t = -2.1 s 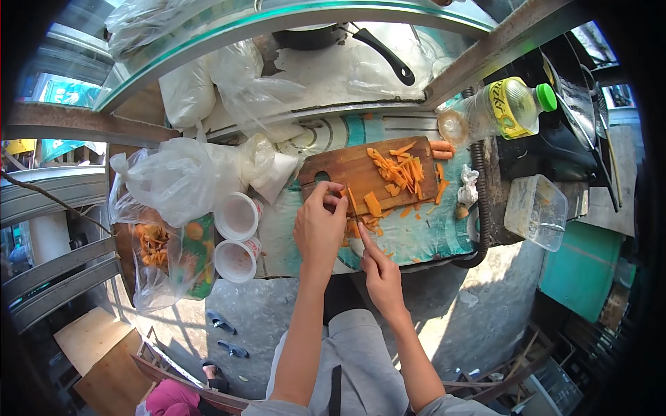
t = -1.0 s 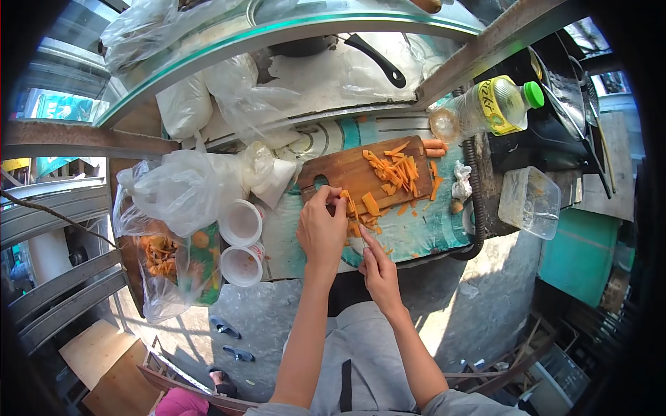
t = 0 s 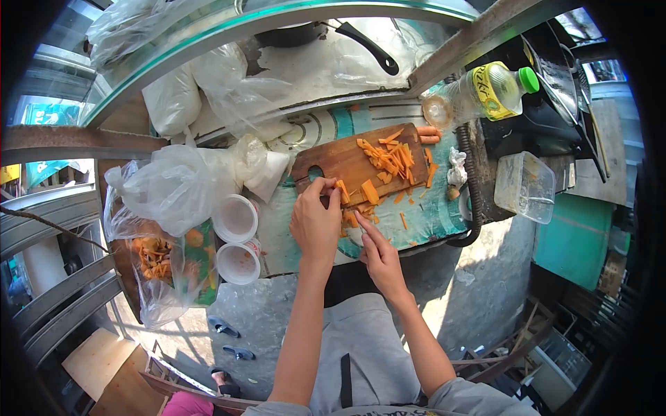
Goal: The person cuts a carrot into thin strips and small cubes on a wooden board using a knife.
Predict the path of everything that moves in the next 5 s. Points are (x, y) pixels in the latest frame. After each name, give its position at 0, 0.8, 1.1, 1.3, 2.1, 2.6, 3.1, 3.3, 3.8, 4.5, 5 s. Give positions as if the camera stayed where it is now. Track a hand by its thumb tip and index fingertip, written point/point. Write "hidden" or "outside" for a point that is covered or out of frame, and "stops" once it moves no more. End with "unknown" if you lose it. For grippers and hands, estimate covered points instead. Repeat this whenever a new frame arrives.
right hand: (363, 236)/(357, 214) (371, 225)/(364, 205) (371, 235)/(363, 216) (360, 239)/(352, 220) (364, 234)/(355, 213) (368, 234)/(359, 210) (371, 234)/(362, 210) (370, 234)/(361, 212) (373, 229)/(362, 209) (352, 228)/(349, 202) (375, 224)/(364, 205)

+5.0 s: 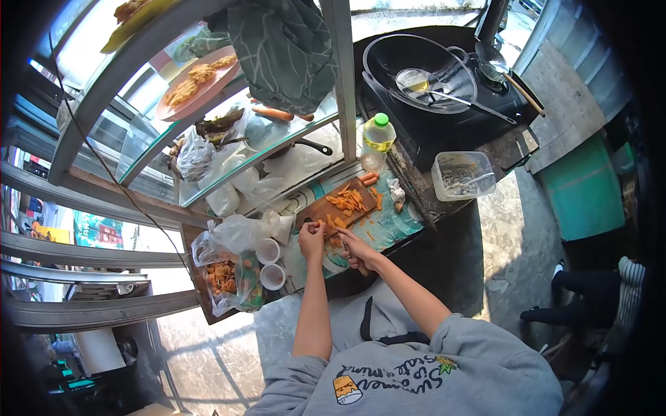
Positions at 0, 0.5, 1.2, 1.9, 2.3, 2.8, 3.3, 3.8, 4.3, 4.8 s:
left hand: (322, 223)/(317, 226) (318, 227)/(318, 230) (317, 230)/(317, 232) (318, 229)/(320, 233) (318, 230)/(319, 233) (317, 230)/(318, 233) (316, 231)/(318, 233) (318, 228)/(320, 232) (311, 236)/(315, 234) (312, 228)/(317, 225)
right hand: (341, 236)/(337, 230) (340, 237)/(338, 232) (344, 237)/(336, 232) (347, 237)/(337, 234) (345, 237)/(336, 234) (337, 241)/(330, 231) (333, 242)/(325, 227) (330, 240)/(326, 235) (333, 238)/(335, 246) (336, 238)/(342, 243)

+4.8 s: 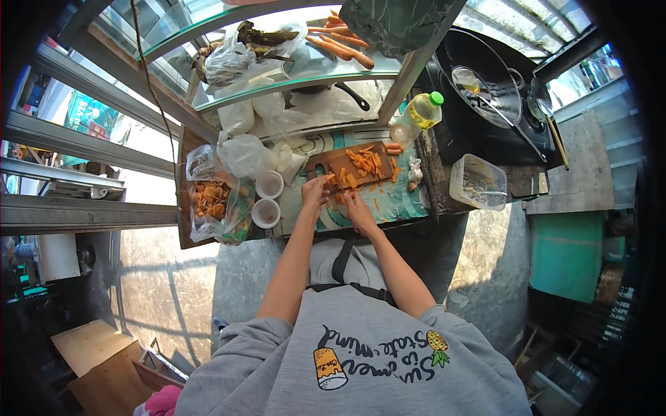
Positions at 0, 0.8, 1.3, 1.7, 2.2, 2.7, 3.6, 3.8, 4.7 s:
kitchen knife with wooden handle: (347, 198) (356, 188) (357, 191) (365, 190) (363, 195) (359, 196) (347, 191) (345, 187) (351, 191)
left hand: (323, 176)/(329, 175) (346, 186)/(338, 180) (345, 187)/(339, 181) (347, 184)/(343, 178) (337, 177)/(331, 182) stops
right hand: (345, 194)/(347, 202) (356, 185)/(358, 195) (357, 188)/(358, 194) (365, 189)/(366, 194) (363, 196)/(363, 193) (362, 198)/(354, 192) (352, 203)/(344, 183) (349, 198)/(342, 180) (357, 196)/(352, 187)

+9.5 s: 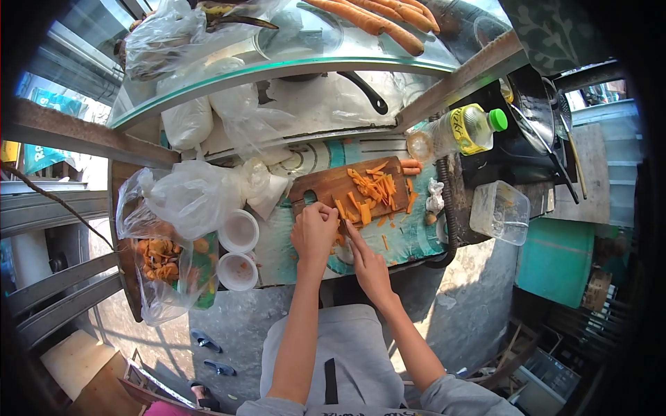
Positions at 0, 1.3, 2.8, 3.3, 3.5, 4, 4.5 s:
kitchen knife with wooden handle: (349, 231) (366, 239) (341, 221) (346, 230) (344, 228) (351, 222) (336, 231)
carrot piece: (337, 215) (322, 206) (327, 201) (326, 203) (325, 203) (319, 207) (319, 207)
left hand: (332, 211)/(329, 215) (328, 212)/(320, 210) (328, 205)/(320, 199) (326, 207)/(320, 200) (327, 206)/(321, 199) (318, 207)/(310, 193) (306, 222)/(297, 193)
right hand: (352, 245)/(352, 220) (373, 248)/(363, 234) (347, 242)/(341, 211) (350, 247)/(345, 225) (349, 245)/(342, 221) (353, 235)/(348, 215) (342, 245)/(335, 223)

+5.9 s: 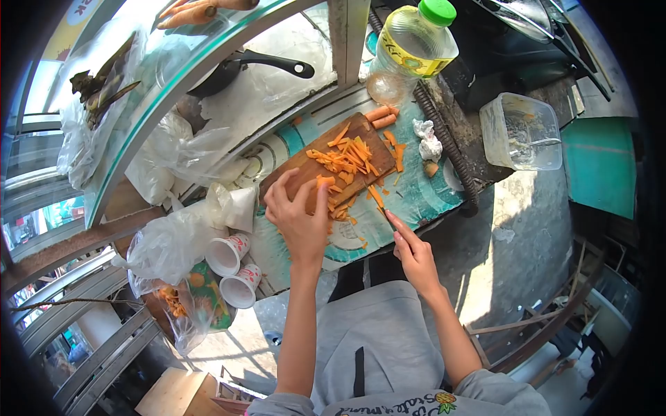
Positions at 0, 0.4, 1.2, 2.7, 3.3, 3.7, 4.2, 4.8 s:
kitchen knife with wooden handle: (388, 218) (352, 226) (369, 214) (361, 229) (354, 219) (362, 214) (367, 212) (352, 232)
thick carrot chunk: (326, 182) (299, 196) (307, 187) stops
left hand: (326, 189)/(317, 187) (295, 199)/(289, 197) (318, 189)/(317, 177) (322, 197)/(316, 204) (319, 201)/(316, 205) (328, 198)/(318, 205) (323, 203)/(311, 212) (319, 199)/(311, 200)
right hand: (395, 236)/(388, 213) (364, 246)/(352, 223) (372, 226)/(367, 204) (366, 226)/(370, 239) (367, 230)/(355, 214) (373, 225)/(363, 211) (379, 225)/(369, 210) (360, 248)/(350, 223)

